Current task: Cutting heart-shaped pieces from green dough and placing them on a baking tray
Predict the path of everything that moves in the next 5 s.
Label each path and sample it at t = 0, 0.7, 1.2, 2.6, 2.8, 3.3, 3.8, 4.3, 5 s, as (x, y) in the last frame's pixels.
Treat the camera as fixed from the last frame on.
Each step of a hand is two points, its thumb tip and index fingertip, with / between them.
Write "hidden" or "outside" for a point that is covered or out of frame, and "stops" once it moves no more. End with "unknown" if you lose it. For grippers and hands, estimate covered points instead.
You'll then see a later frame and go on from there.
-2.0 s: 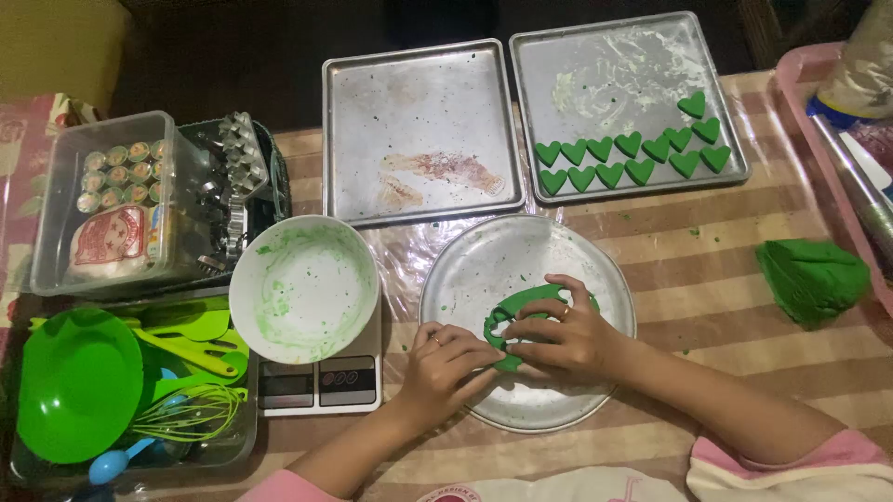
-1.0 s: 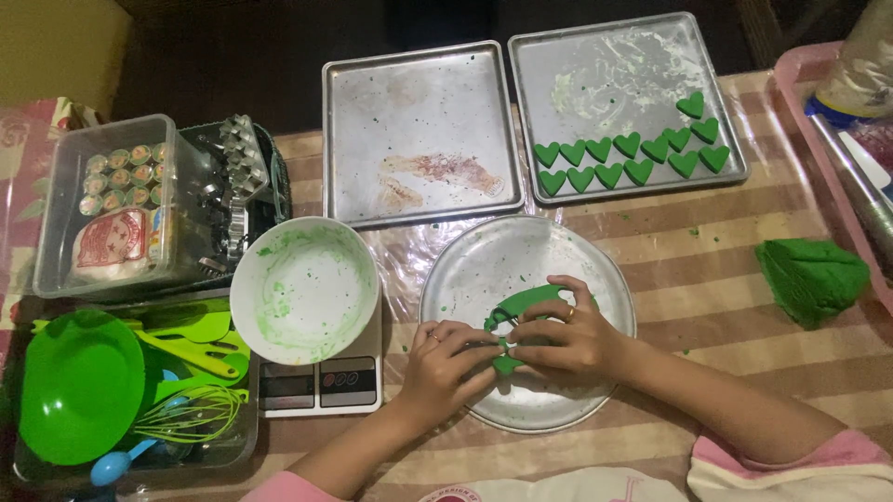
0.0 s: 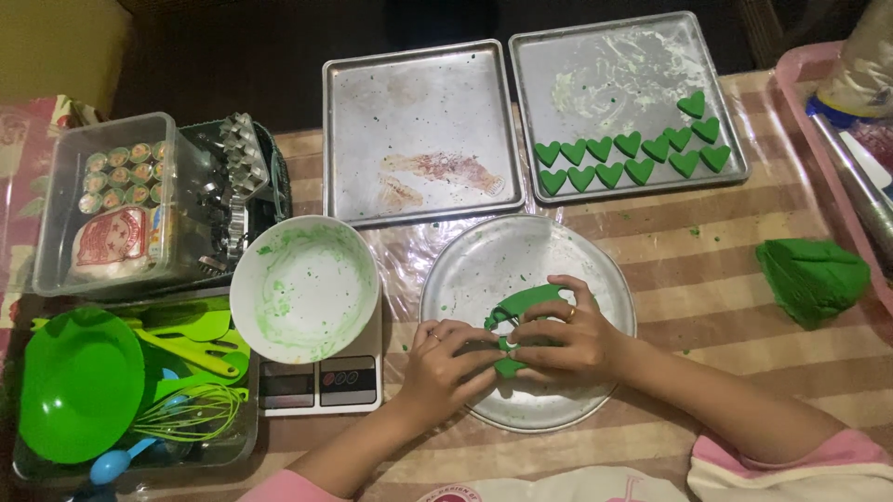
green dough heart: (508, 368) (510, 366) (602, 210) (657, 110) stops
flat green dough sheet with cutouts: (536, 304) (536, 304) (536, 304) (536, 304) (536, 304) (536, 304) (536, 304) (524, 319) (503, 318)
left hand: (498, 363)/(503, 356) (500, 366)/(502, 356) (502, 362)/(498, 354) (500, 362)/(502, 358) (500, 362)/(502, 358) (501, 365)/(506, 338) (500, 363)/(502, 332) (498, 363)/(501, 332) (481, 350)/(495, 331)
right hand: (509, 365)/(518, 354) (511, 362)/(514, 353) (620, 221)/(616, 227) (644, 117)/(653, 99) (645, 116)/(662, 102) (631, 118)/(648, 105) (535, 327)/(520, 286) (511, 333)/(505, 311) (510, 332)/(511, 327)

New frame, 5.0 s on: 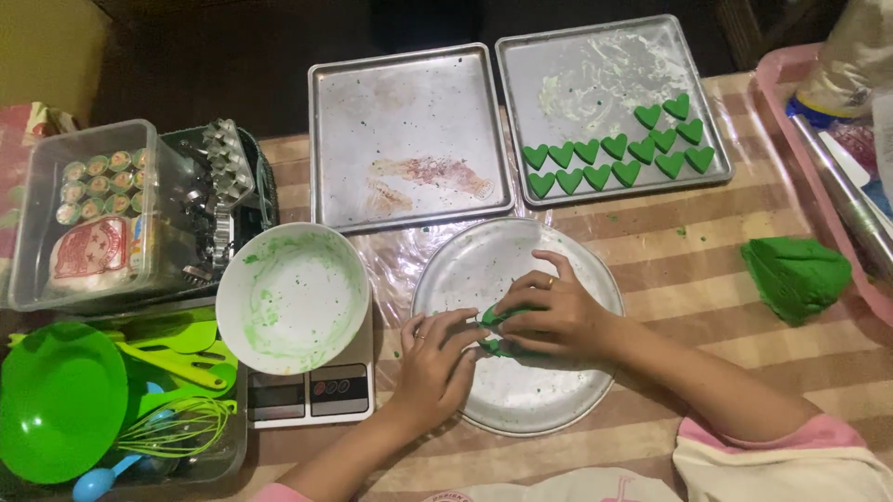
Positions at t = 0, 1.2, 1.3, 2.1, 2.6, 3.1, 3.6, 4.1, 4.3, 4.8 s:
metal heart cookie cutter: (495, 333) (497, 360) (497, 361) (505, 367) (514, 310) (519, 272) (523, 267) (527, 263) stops
flat green dough sheet with cutouts: (495, 322) (500, 315) (500, 314) (502, 313) (533, 317) stops
left hand: (474, 354)/(487, 333) (488, 361)/(486, 350) (488, 359)/(488, 350) (491, 368)/(489, 362) (488, 365)/(489, 355) (487, 365)/(489, 359) stops
right hand: (502, 335)/(503, 330) (497, 364)/(499, 339) (497, 363)/(502, 339) (510, 356)/(505, 347) (525, 327)/(516, 303) (542, 279)/(536, 253) (534, 274)/(526, 264) (537, 272)/(533, 258) stops

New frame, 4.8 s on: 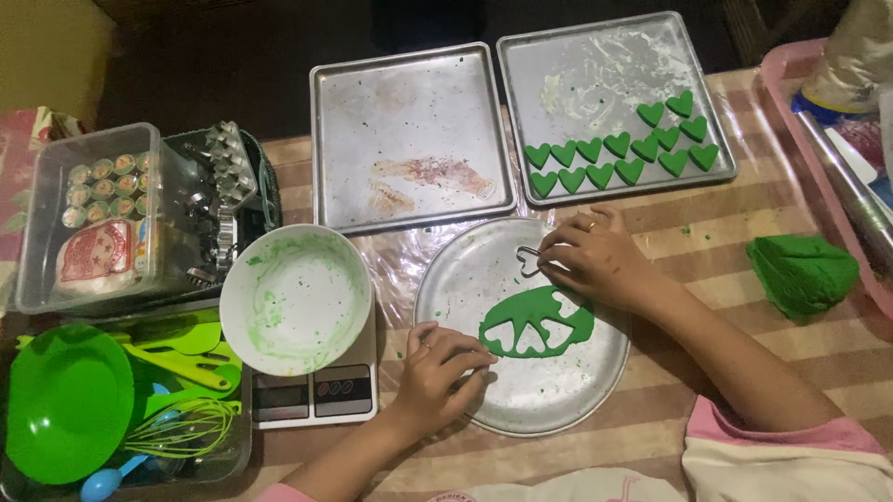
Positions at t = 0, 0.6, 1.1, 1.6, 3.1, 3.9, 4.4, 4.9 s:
metal heart cookie cutter: (530, 262) (534, 269) (533, 275) (535, 267) (542, 257) (549, 265) stops
right hand: (543, 271)/(540, 263) (550, 280)/(547, 270) (551, 287)/(545, 279) (552, 278)/(548, 267) (539, 281)/(534, 243) (551, 276)/(541, 248) (560, 272)/(542, 244) (567, 276)/(544, 244)

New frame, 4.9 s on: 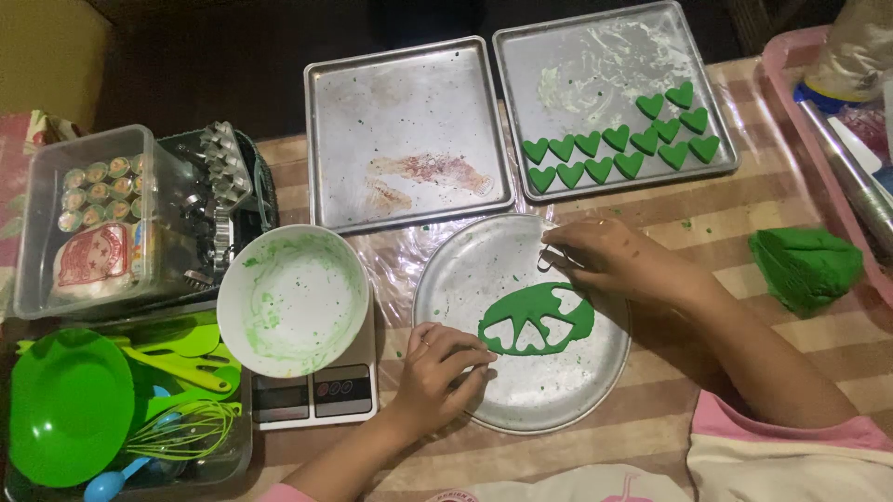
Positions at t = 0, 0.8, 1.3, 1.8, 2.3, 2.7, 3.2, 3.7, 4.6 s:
metal heart cookie cutter: (551, 259) (550, 271) (532, 307) stops
right hand: (566, 273)/(542, 241) (565, 283)/(540, 261) (554, 324)/(524, 293) (543, 327)/(520, 295) (542, 326)/(520, 300) (544, 325)/(521, 299) (544, 325)/(521, 299) (544, 326)/(519, 294) (548, 326)/(526, 293)

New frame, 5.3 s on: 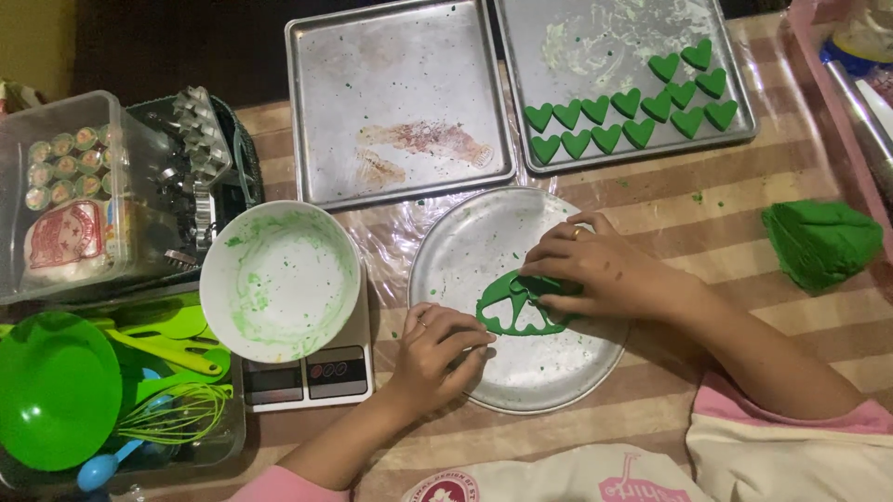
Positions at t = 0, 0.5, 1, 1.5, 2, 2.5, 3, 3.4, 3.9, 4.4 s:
left hand: (491, 344)/(490, 341) (491, 346)/(491, 340) (495, 351)/(496, 343) (501, 302)/(509, 291) (500, 306)/(506, 306) (503, 306)/(510, 306) (503, 305)/(508, 305) (511, 300)/(513, 299) stops
right hand: (541, 304)/(522, 274) (538, 305)/(516, 273) (549, 300)/(516, 274) (547, 302)/(520, 274) (555, 288)/(528, 260) (543, 296)/(527, 274) stops

